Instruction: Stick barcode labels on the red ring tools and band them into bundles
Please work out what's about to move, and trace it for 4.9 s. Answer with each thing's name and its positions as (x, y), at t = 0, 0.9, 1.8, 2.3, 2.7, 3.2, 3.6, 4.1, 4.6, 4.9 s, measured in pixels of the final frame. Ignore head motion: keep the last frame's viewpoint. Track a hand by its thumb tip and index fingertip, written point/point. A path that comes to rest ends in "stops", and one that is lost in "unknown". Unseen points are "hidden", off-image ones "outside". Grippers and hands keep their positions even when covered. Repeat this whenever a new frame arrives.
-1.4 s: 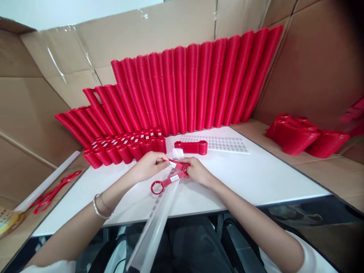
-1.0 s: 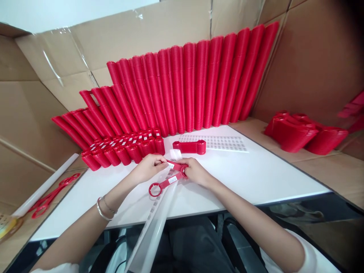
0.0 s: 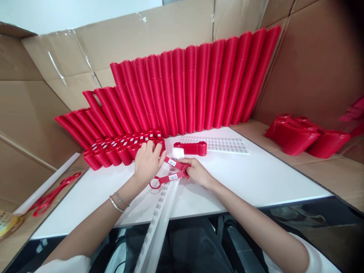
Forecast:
bunch of red ring tools: (172, 171) (171, 176) (171, 179) (171, 178) (171, 179) (171, 173) (171, 170) (169, 177) (167, 191) (167, 190)
left hand: (166, 152)/(161, 149) (166, 162)/(166, 158) (171, 167)/(166, 172) (172, 165)/(169, 170) (172, 164)/(168, 167) (163, 153)/(158, 145) (154, 159)/(157, 156) (170, 168)/(170, 166) (167, 160)/(165, 161) (158, 156)/(156, 159)
right hand: (189, 173)/(171, 164) (189, 174)/(169, 166) (189, 175)/(171, 170) (188, 174)/(170, 168) (189, 174)/(169, 167) (189, 173)/(171, 166) (191, 172)/(173, 162) (187, 173)/(170, 166) (189, 182)/(165, 176) (189, 180)/(167, 177)

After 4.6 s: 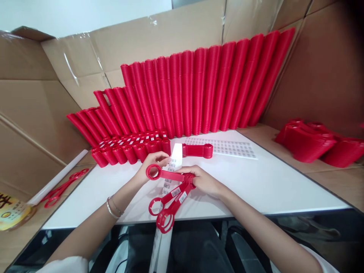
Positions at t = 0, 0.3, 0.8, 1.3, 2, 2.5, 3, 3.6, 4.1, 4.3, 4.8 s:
bunch of red ring tools: (172, 191) (172, 190) (173, 185) (173, 184) (175, 186) (174, 179) (173, 177) (171, 189) (172, 185) stops
curled barcode label sheet: (167, 211) (165, 212) (163, 210) (163, 207) (163, 209) (163, 205) (164, 203) (170, 209) (168, 211) stops
left hand: (173, 160)/(171, 162) (164, 156)/(162, 159) (174, 171)/(171, 176) (174, 169)/(171, 174) (179, 167)/(169, 164) (159, 158)/(160, 152) (157, 168)/(158, 170) (173, 163)/(169, 166) (171, 172)/(167, 177) (172, 170)/(169, 176) (172, 170)/(169, 174)
right hand: (194, 183)/(170, 177) (194, 182)/(172, 178) (192, 180)/(176, 179) (192, 179)/(177, 179) (193, 179)/(174, 173) (193, 177)/(174, 169) (194, 177)/(175, 167) (194, 182)/(173, 177) (191, 180)/(176, 179) stops

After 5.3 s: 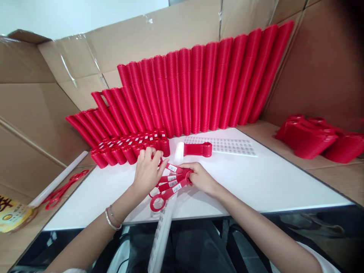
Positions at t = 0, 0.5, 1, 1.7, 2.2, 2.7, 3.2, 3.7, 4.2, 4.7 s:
bunch of red ring tools: (172, 180) (171, 175) (170, 186) (168, 196) (170, 185) (171, 185) (171, 185) (172, 181) (172, 175) (169, 189)
curled barcode label sheet: (167, 209) (164, 202) (170, 206) (165, 205) (164, 201) (164, 201) (164, 201) (164, 199) (166, 193) (168, 202)
left hand: (165, 158)/(162, 156) (152, 165)/(155, 162) (169, 172)/(166, 170) (165, 162)/(163, 165) (171, 171)/(168, 176) (170, 170)/(168, 174) (169, 170)/(167, 174) (165, 159)/(160, 154) (153, 167)/(155, 165) (170, 166)/(169, 169)
right hand: (191, 178)/(172, 173) (192, 176)/(174, 166) (190, 179)/(172, 174) (191, 184)/(169, 181) (190, 180)/(175, 179) (190, 180)/(175, 178) (190, 180)/(173, 178) (190, 178)/(172, 173) (192, 175)/(175, 168) (190, 182)/(170, 177)

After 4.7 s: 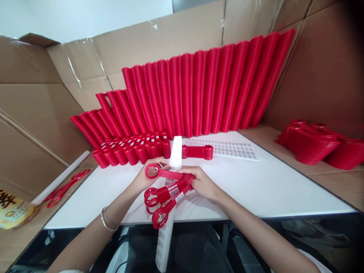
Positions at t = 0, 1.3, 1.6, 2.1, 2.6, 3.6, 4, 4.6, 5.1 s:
bunch of red ring tools: (170, 190) (172, 187) (172, 187) (172, 188) (172, 184) (169, 191) (168, 202) (170, 191) (170, 190)
curled barcode label sheet: (169, 204) (172, 204) (172, 205) (172, 206) (171, 203) (172, 201) (172, 193) stops
left hand: (172, 168)/(170, 170) (172, 172)/(169, 179) (172, 172)/(169, 179) (171, 172)/(168, 178) (167, 161)/(162, 155) (171, 176)/(169, 173) (171, 168)/(169, 168) (169, 175)/(165, 181) (171, 175)/(166, 180)
right hand: (192, 184)/(171, 179) (192, 182)/(178, 181) (192, 183)/(178, 182) (192, 182)/(176, 181) (193, 181)/(174, 175) (192, 183)/(174, 179) (190, 189)/(171, 187) (191, 185)/(175, 184) (191, 183)/(175, 182)

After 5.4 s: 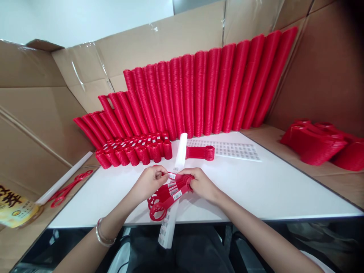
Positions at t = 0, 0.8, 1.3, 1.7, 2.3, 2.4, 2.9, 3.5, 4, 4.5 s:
bunch of red ring tools: (170, 191) (171, 187) (170, 182) (168, 196) (170, 190) (170, 190) (170, 190) (171, 191) (171, 184) (167, 180)
curled barcode label sheet: (173, 194) (175, 190) (176, 181) (174, 191) (175, 193) (174, 193) (174, 193) (175, 193) (176, 188) (180, 170)
left hand: (170, 175)/(167, 180) (166, 161)/(159, 160) (155, 170)/(156, 173) (172, 171)/(171, 171) (168, 175)/(166, 182) (171, 175)/(168, 181) (172, 174)/(169, 180) (174, 176)/(168, 178) (171, 164)/(167, 161) (163, 166)/(163, 169)
right hand: (191, 184)/(174, 182) (192, 183)/(173, 177) (193, 180)/(176, 172) (192, 186)/(172, 181) (191, 183)/(174, 179) (191, 183)/(173, 179) (191, 183)/(174, 180) (190, 184)/(173, 180) (192, 181)/(175, 174) (193, 179)/(184, 159)

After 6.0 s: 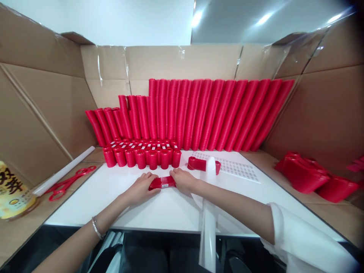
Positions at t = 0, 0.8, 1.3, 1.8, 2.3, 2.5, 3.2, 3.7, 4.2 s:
bunch of red ring tools: (164, 182) (159, 185) (154, 177) (149, 172) (152, 172) stops
curled barcode label sheet: (209, 212) (209, 212) (209, 212) (209, 212) (209, 212) (211, 210) (205, 200) (198, 189) (196, 190)
left hand: (159, 188)/(159, 180) (161, 188)/(162, 185) (153, 177)/(152, 175) (144, 178)/(145, 173) (193, 219)/(196, 192) (208, 234)/(214, 210) (181, 205)/(187, 205) (184, 189)/(188, 180) (188, 193)/(189, 189)
right hand: (174, 182)/(173, 176) (165, 188)/(167, 184) (160, 184)/(162, 179) (157, 175)/(160, 172) unknown

